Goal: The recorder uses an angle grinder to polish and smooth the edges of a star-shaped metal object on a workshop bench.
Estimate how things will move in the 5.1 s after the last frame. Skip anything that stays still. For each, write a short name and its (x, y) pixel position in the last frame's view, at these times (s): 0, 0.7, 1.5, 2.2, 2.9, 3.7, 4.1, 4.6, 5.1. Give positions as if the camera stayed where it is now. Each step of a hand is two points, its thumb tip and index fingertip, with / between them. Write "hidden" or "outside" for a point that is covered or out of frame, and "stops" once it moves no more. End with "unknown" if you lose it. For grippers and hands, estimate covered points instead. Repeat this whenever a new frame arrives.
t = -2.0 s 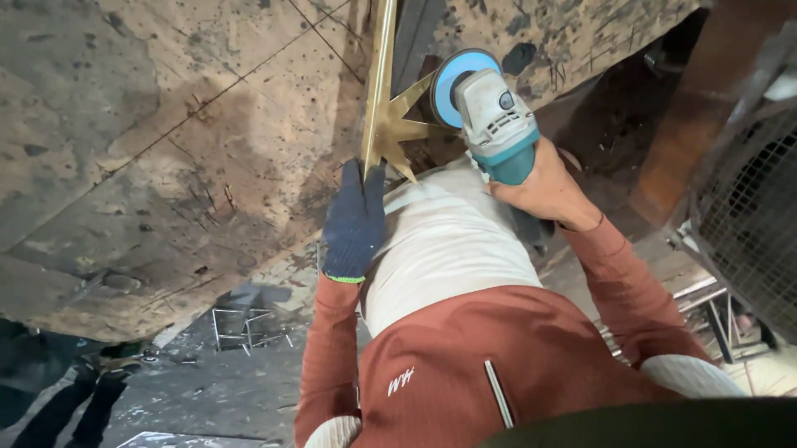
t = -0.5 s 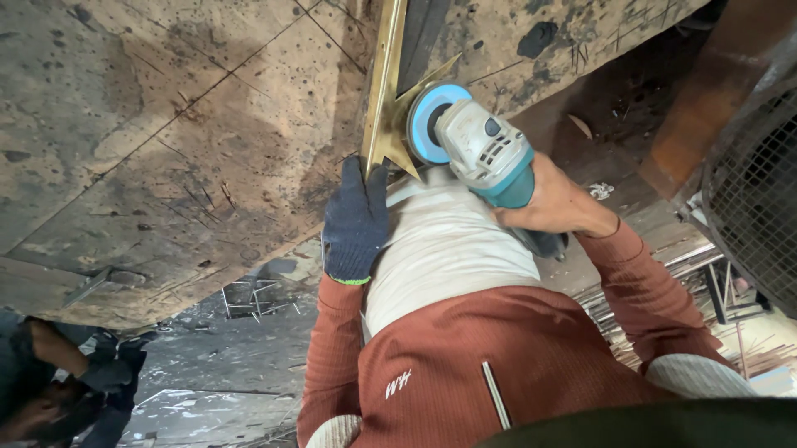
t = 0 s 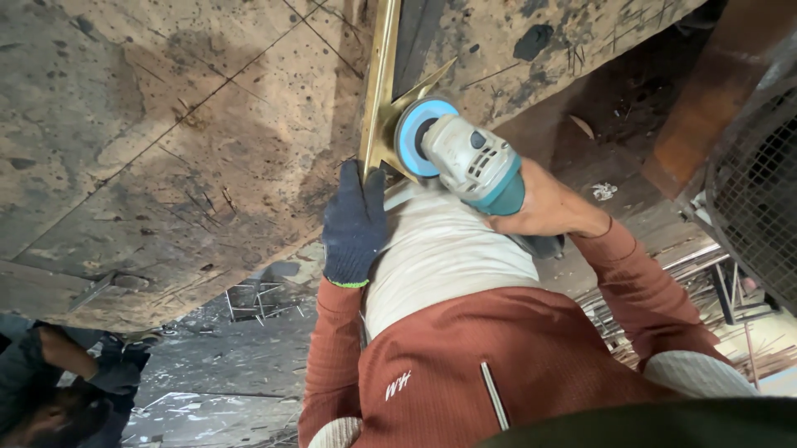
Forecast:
grey and teal angle grinder: (471, 162) (457, 165) (496, 180) (525, 174) (510, 164) (463, 142) (458, 145) stops
gold metal star piece: (384, 121) (376, 121) (382, 122) (365, 124) stops
left hand: (383, 199)/(376, 168) (375, 179)/(353, 165) (371, 186)/(362, 167) (348, 181)/(368, 182) (354, 174)/(337, 159) stops
right hand: (487, 223)/(475, 171) (485, 225)/(471, 164) (512, 240)/(502, 177) (531, 241)/(525, 198) (517, 226)/(514, 172) (480, 208)/(472, 149) (477, 210)/(468, 153) (474, 210)/(463, 153) (477, 209)/(465, 147)

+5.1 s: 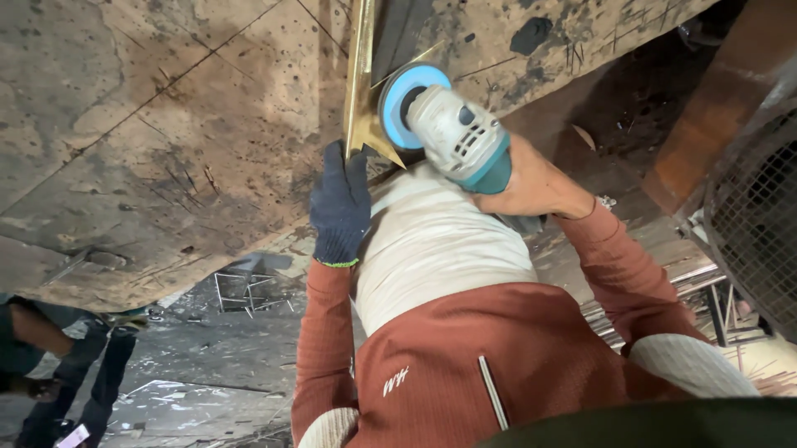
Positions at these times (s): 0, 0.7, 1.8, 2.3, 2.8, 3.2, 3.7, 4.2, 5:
grey and teal angle grinder: (457, 136) (469, 122) (452, 155) (480, 146) (443, 136) (428, 132) (427, 134) (430, 126) (411, 127)
gold metal star piece: (365, 107) (363, 112) (358, 108) (348, 117) (347, 116) (341, 121) stops
left hand: (358, 159)/(337, 143) (353, 158)/(340, 145) (347, 166)/(332, 141) (342, 179)/(321, 151) (344, 173)/(315, 145) (341, 175)/(312, 146) stops
right hand: (475, 201)/(465, 137) (479, 192)/(474, 134) (474, 216)/(465, 148) (483, 216)/(482, 169) (457, 200)/(451, 134) (446, 193)/(451, 123) (440, 193)/(454, 123) (437, 185)/(452, 124) (428, 194)/(440, 126)

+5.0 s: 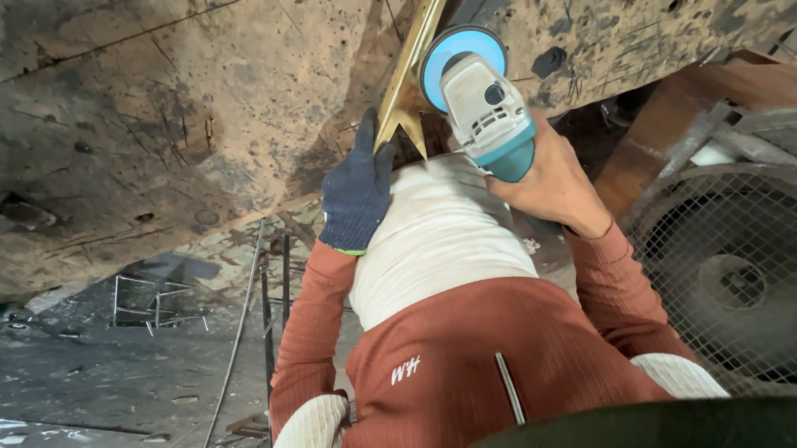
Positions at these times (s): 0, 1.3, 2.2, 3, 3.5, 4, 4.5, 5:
grey and teal angle grinder: (486, 111) (530, 160) (520, 159) (497, 143) (499, 143) (505, 145) (499, 145) (484, 137)
right hand: (491, 177)/(510, 116) (522, 218)/(533, 157) (516, 216)/(526, 155) (500, 200)/(507, 138) (502, 201)/(510, 133) (504, 206)/(512, 135) (501, 204)/(506, 134) (491, 195)/(495, 129)

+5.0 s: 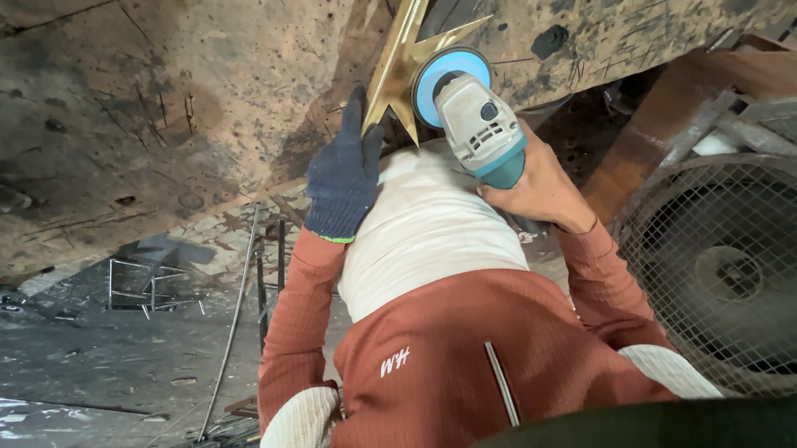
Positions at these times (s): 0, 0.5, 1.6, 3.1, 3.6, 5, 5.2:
grey and teal angle grinder: (478, 127) (495, 139) (493, 133) (516, 161) (500, 150) (521, 131) (503, 110)
right hand: (484, 188)/(489, 119) (495, 199)/(505, 123) (491, 195)/(500, 126) (510, 219)/(519, 151) (498, 210)/(505, 139) (509, 194)/(525, 132) (499, 178)/(514, 103)

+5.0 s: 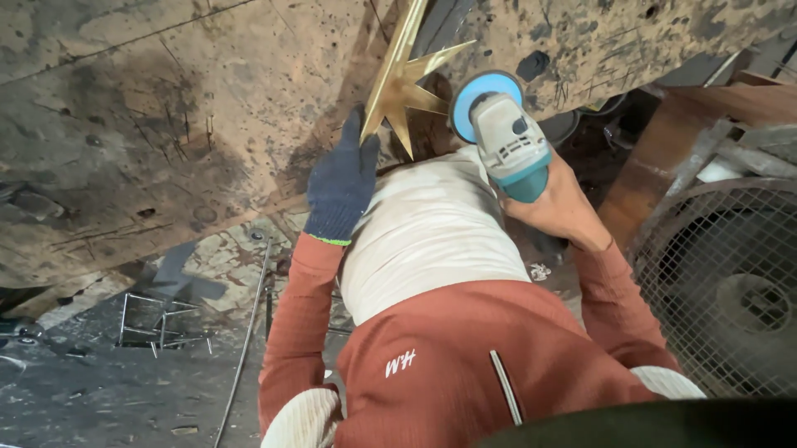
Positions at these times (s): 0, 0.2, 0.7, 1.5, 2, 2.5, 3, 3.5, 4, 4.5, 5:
grey and teal angle grinder: (508, 141) (490, 121) (481, 107) (475, 107) (473, 109) (474, 111) (474, 108) (475, 104) (474, 108) (471, 107) (505, 104)
right hand: (500, 199)/(512, 142) (490, 183)/(500, 115) (479, 162)/(489, 105) (477, 165)/(486, 100) (475, 173)/(480, 108) (474, 179)/(482, 114) (474, 178)/(479, 116) (474, 174)/(480, 117) (473, 173)/(478, 118) (471, 174)/(476, 108) (490, 172)/(500, 125)

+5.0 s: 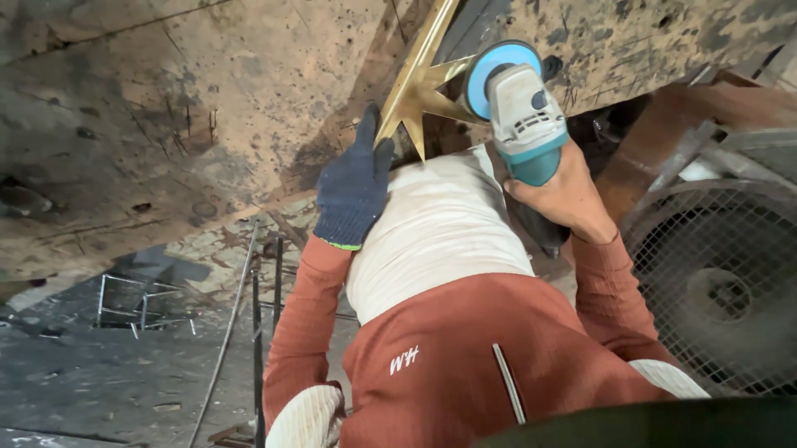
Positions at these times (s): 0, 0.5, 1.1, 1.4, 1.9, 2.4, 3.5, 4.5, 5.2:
grey and teal angle grinder: (526, 115) (533, 139) (466, 133) (462, 125) (457, 125) (457, 123) (458, 129) (460, 132) (526, 122)
gold metal star piece: (413, 91) (414, 85) (409, 65) (413, 55) (421, 49) (421, 46) (419, 51) (416, 55) (410, 78)
right hand: (506, 184)/(518, 135) (514, 207)/(526, 157) (477, 202)/(478, 133) (475, 194)/(474, 133) (474, 190)/(472, 122) (473, 187)/(473, 111) (480, 191)/(478, 119) (482, 193)/(481, 126) (512, 188)/(526, 126)

